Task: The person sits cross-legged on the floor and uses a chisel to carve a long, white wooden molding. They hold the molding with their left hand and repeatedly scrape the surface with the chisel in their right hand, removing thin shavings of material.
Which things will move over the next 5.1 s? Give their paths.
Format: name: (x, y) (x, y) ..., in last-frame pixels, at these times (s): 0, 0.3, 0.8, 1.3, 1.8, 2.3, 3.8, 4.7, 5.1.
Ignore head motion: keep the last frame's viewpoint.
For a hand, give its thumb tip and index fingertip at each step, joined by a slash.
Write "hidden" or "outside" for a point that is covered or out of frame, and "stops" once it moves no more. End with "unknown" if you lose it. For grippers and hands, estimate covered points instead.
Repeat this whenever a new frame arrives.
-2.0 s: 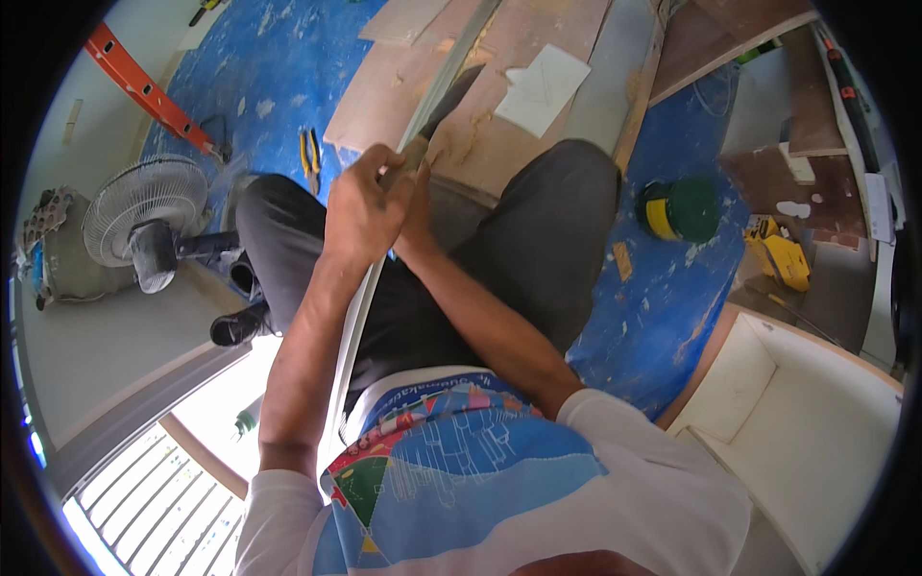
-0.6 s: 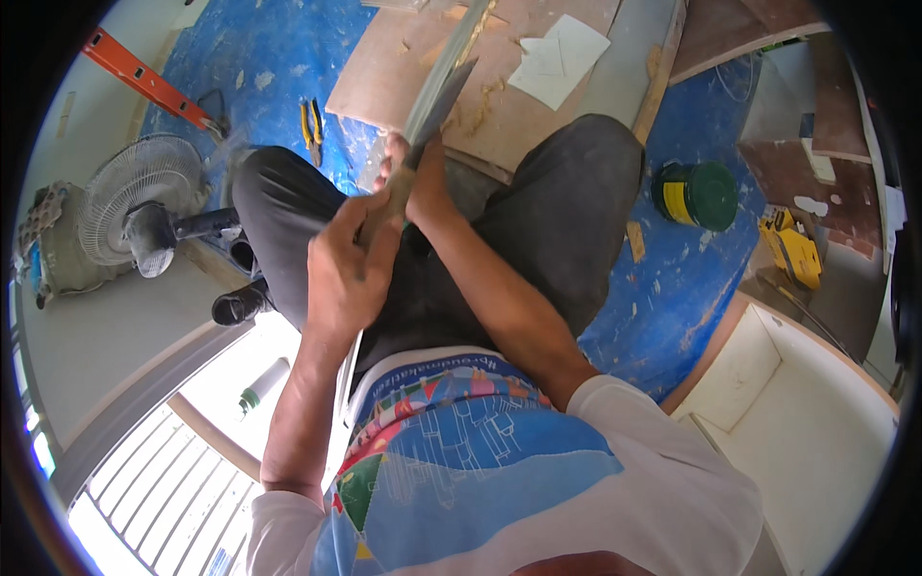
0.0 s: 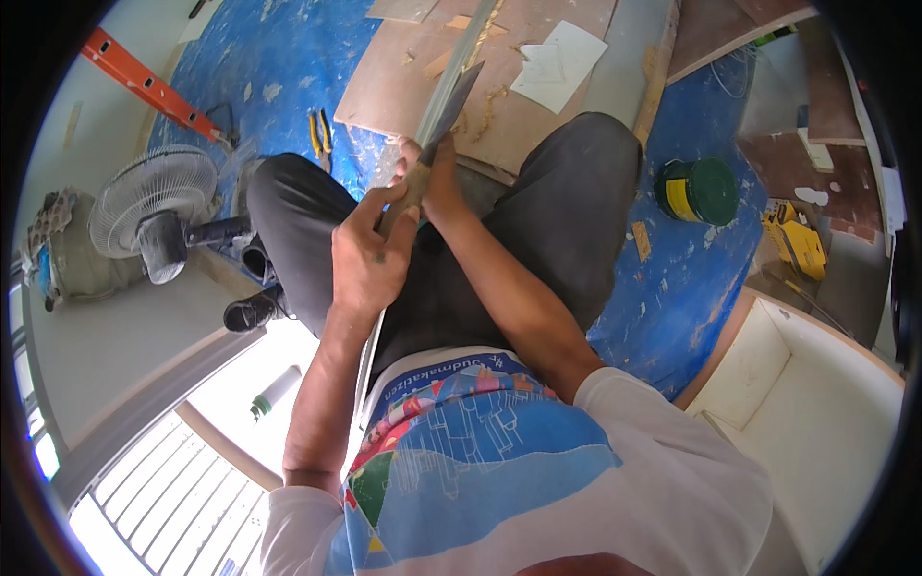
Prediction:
long white wooden molding: (428, 124) (430, 154) (420, 123) (429, 115) (433, 140) (432, 129) (430, 121) (434, 142) (426, 126)
wide-blade scraper with wooden handle: (424, 164) (412, 145) (431, 132) (422, 148) (417, 156) (444, 85) (426, 170) (429, 151) (434, 153)
left hand: (407, 204)/(401, 184) (382, 185)/(384, 174) (416, 188)/(406, 169) (402, 200)/(396, 182) (402, 183)/(392, 174) (424, 127)/(412, 120) (416, 215)/(407, 187) (410, 197)/(406, 180) (419, 200)/(409, 181)
right hand: (411, 134)/(415, 128) (460, 122)/(414, 124) (453, 121)/(408, 130) (447, 126)/(410, 137) (445, 125)/(412, 140) (453, 121)/(407, 140) stops

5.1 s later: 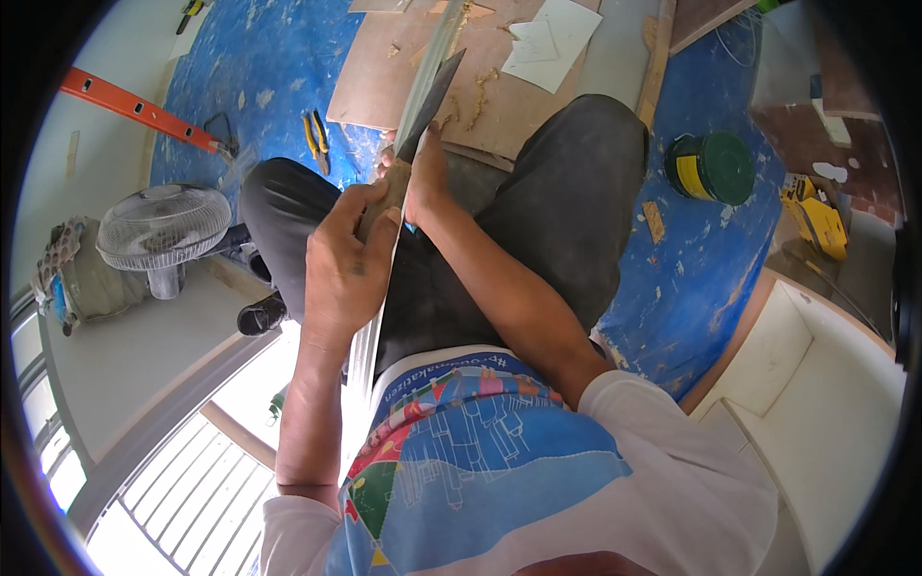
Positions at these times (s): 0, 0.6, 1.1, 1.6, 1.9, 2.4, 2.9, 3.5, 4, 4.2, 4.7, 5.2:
long white wooden molding: (406, 127) (416, 143) (408, 128) (404, 133) (407, 133) (409, 132) (408, 127) (407, 133) stops
left hand: (389, 213)/(381, 193) (382, 197)/(378, 179) (388, 221)/(382, 194) (404, 213)/(392, 185) (397, 221)/(389, 197) (409, 214)/(399, 185) (401, 217)/(388, 184) (402, 220)/(393, 192) (407, 224)/(396, 197) (409, 228)/(399, 202) (408, 226)/(400, 199) (410, 227)/(401, 194)

